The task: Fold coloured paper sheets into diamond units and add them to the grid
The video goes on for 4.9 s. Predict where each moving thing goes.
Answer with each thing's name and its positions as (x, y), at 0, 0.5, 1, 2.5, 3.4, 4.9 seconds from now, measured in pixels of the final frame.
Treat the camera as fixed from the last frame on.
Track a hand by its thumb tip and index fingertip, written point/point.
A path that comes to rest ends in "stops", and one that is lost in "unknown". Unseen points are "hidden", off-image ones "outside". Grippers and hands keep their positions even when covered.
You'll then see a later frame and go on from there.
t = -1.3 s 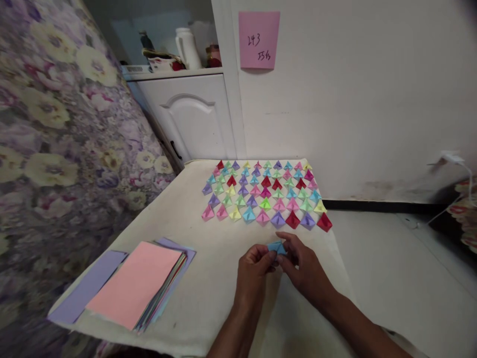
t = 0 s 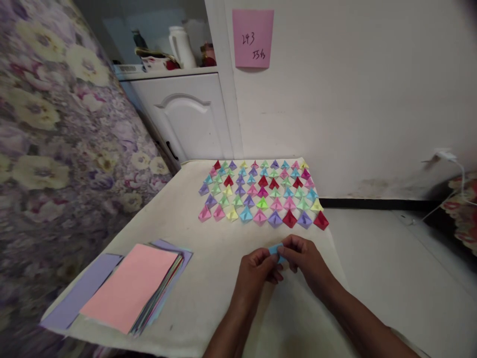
light blue folded paper piece: (277, 252) (273, 249) (274, 251) (273, 251) (269, 246) (281, 257)
left hand: (280, 253)/(280, 264) (278, 256)/(277, 264) (280, 257)/(277, 265) (272, 252)/(279, 261) (269, 246)/(272, 255) (283, 256)/(280, 263)
right hand: (279, 248)/(284, 254) (280, 251)/(281, 245) (278, 252)/(281, 252) (282, 255)/(276, 260) (281, 252)/(276, 241) (282, 249)/(285, 252)

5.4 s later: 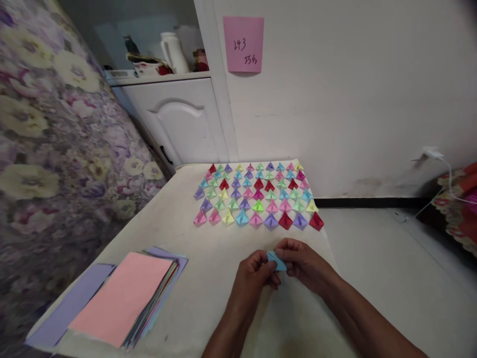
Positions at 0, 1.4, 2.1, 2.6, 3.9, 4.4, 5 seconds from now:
light blue folded paper piece: (277, 261) (266, 256) (270, 257) (271, 257) (274, 250) stops
left hand: (277, 261)/(277, 266) (270, 257)/(266, 259) (270, 258)/(268, 260) (270, 263)/(272, 260) (270, 258)/(270, 258) (269, 257)/(268, 251) (266, 257)/(269, 257)
right hand: (279, 251)/(282, 254) (271, 262)/(273, 258) (275, 261)/(275, 260) (276, 261)/(275, 261) (274, 256)/(275, 255) (274, 255)/(275, 252) (278, 258)/(274, 253)

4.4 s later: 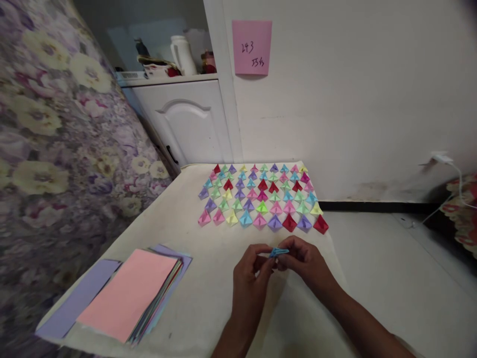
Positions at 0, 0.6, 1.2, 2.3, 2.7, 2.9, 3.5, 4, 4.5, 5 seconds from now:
light blue folded paper piece: (278, 253) (277, 255) (276, 254) (272, 257) (273, 257) (273, 257) (270, 257) (269, 259) (268, 261) (260, 264)
left hand: (274, 258)/(273, 252) (271, 258)/(274, 258) (271, 259)/(275, 257) (262, 260)/(266, 260) (262, 261)/(266, 256) (265, 254)/(268, 256) (261, 250)/(263, 255) (267, 258)/(267, 258) (264, 262)/(265, 260) (259, 264)/(263, 258)
right hand: (279, 256)/(280, 253) (283, 259)/(279, 254) (282, 259)/(278, 257) (278, 262)/(279, 263) (280, 261)/(279, 261) (280, 260)/(278, 260) (280, 261)/(279, 261) (280, 265)/(279, 267) (279, 268)/(277, 270) (274, 269)/(274, 268)

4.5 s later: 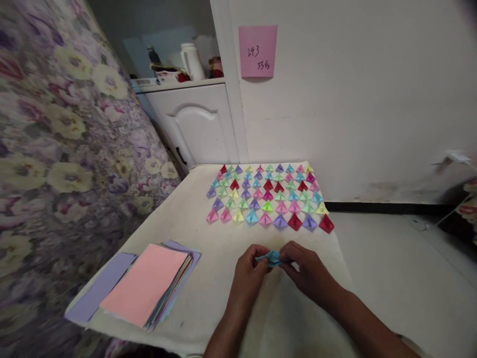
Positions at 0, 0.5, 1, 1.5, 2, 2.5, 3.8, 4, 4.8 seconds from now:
left hand: (270, 258)/(270, 256) (264, 259)/(268, 254) (263, 260)/(269, 258) (264, 263)/(273, 259) (267, 266)/(273, 263) (265, 265)/(272, 264) (265, 266)/(271, 266) stops

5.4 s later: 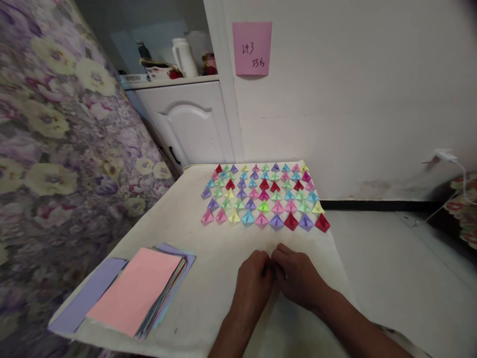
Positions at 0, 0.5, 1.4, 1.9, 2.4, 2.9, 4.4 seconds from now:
left hand: (265, 269)/(271, 273) (262, 269)/(269, 269) (267, 270)/(273, 274) (268, 272)/(275, 274) (269, 271)/(275, 274) (267, 268)/(273, 261) (265, 257)/(269, 256)
right hand: (282, 267)/(277, 270) (287, 260)/(283, 259) (290, 264)/(282, 259) (288, 264)/(282, 261) (289, 267)/(279, 264) stops

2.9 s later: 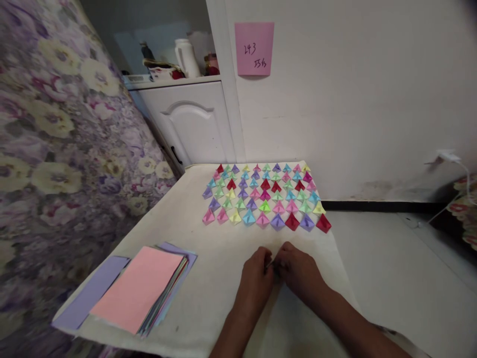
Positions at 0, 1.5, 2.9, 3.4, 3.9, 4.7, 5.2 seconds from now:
left hand: (268, 268)/(274, 261) (267, 257)/(271, 255) (270, 252)/(276, 241) (273, 257)/(275, 243) (279, 260)/(276, 244) (288, 273)/(290, 250) (283, 270)/(283, 245)
right hand: (284, 267)/(278, 269) (280, 262)/(279, 265) (284, 258)/(284, 261) (287, 261)/(285, 262) (284, 266)/(281, 267) stops

